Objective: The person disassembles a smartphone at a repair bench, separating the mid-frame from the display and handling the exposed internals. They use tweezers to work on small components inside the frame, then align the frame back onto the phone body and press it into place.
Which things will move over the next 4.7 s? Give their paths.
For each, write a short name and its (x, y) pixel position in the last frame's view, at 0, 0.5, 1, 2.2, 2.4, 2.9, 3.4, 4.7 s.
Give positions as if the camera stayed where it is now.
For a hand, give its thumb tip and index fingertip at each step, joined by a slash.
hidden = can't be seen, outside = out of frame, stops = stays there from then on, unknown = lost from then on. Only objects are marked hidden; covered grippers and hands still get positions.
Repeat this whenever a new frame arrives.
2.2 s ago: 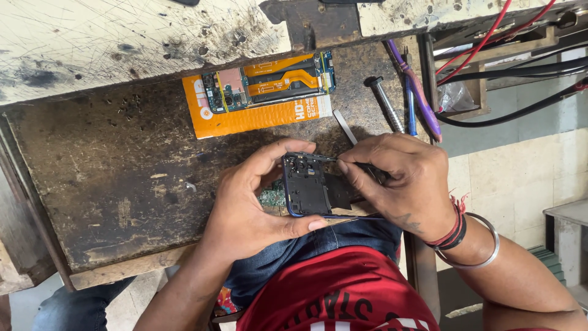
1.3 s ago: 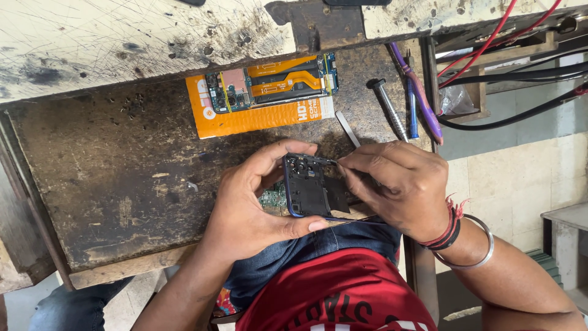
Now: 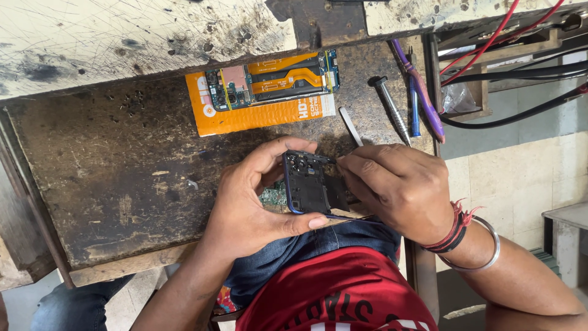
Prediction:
right hand: (349, 177)/(345, 161) (345, 169)/(347, 159) (341, 165)/(341, 156) (346, 176)/(339, 160) (348, 177)/(339, 158) (345, 178)/(339, 159) (354, 169)/(345, 156) (358, 166)/(350, 152)

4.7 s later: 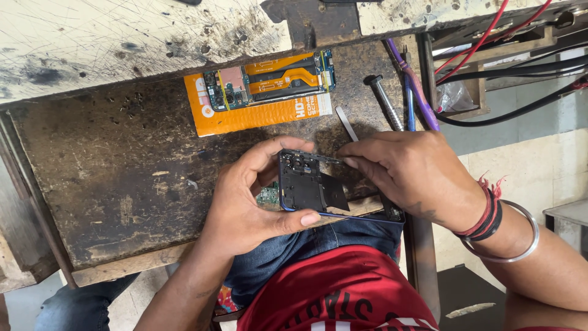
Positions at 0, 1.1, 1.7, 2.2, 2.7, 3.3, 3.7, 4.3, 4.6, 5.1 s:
black and blue phone mid-frame: (338, 187) (350, 230) (349, 235) (348, 235) (343, 235) (341, 235) (340, 231) (337, 220) stops
left hand: (317, 220)/(302, 143) (322, 208)/(324, 197) (323, 210)/(320, 203) (325, 209)/(319, 203) (318, 210)/(317, 206) (316, 205)/(314, 205) (321, 199)/(317, 192) (319, 190)/(316, 183) stops
right hand: (357, 165)/(348, 151) (361, 200)/(345, 189) (361, 203)/(343, 193) (359, 203)/(342, 192) (359, 206)/(338, 193) (356, 207)/(339, 192) (355, 198)/(340, 187) (347, 201)/(341, 186) stops

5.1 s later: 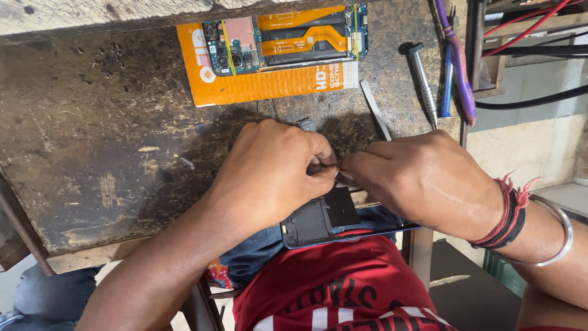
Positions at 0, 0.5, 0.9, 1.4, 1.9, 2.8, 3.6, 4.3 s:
right hand: (365, 186)/(356, 169) (375, 186)/(355, 165) (372, 186)/(356, 167) (370, 185)/(356, 167) (371, 187)/(355, 168) (371, 189)/(353, 168) (369, 185)/(353, 167) (380, 130)/(394, 120)

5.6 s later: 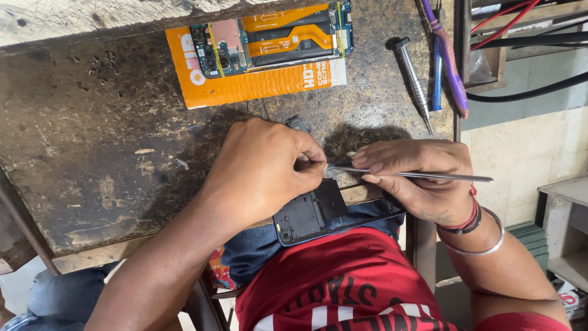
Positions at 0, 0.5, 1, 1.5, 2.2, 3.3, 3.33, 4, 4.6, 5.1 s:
metal tweezers: (409, 174) (405, 171) (405, 170) (404, 168) (399, 158) (401, 155) (401, 154) (398, 150) stops
left hand: (320, 169)/(318, 160) (320, 169)/(317, 160) (321, 169)/(319, 160) (321, 169)/(318, 160) (320, 169)/(316, 162) (320, 168)/(318, 161) (320, 168)/(318, 161) (319, 168)/(317, 161) (320, 167)/(319, 158) (313, 169)/(315, 147)
right hand: (372, 176)/(380, 171) (367, 174)/(374, 169) (366, 174)/(373, 169) (365, 173)/(371, 166) (362, 169)/(366, 163) (362, 168)/(366, 161) (362, 168)/(366, 161) (361, 168)/(365, 161) (361, 165)/(365, 160) (361, 162)/(365, 157)

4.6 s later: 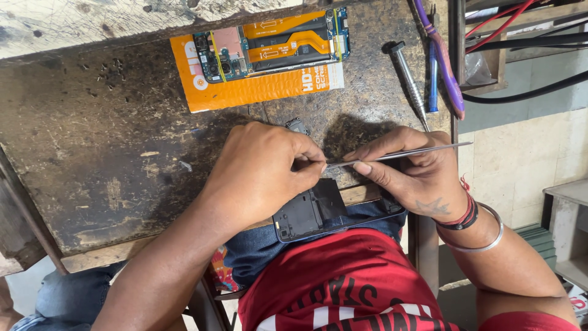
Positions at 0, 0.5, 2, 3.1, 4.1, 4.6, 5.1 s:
metal tweezers: (400, 154) (396, 152) (399, 173) (393, 179) (387, 180) (389, 178) (387, 175)
left hand: (320, 169)/(319, 160) (313, 171)/(315, 149) (311, 162)/(312, 154) (312, 161)/(313, 155) (313, 168)/(311, 156) (305, 178)/(296, 180) (287, 181)/(290, 175)
right hand: (361, 167)/(365, 162) (361, 163)/(365, 158) (362, 176)/(369, 168) (356, 179)/(363, 170) (352, 178)/(356, 171) stops

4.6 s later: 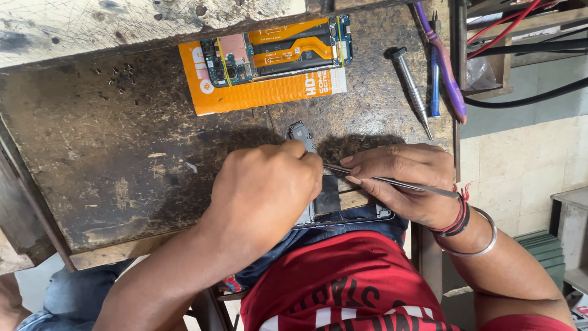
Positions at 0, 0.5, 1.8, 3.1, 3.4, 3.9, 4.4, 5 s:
left hand: (308, 180)/(299, 182) (290, 183)/(293, 177) (306, 175)/(309, 166) stops

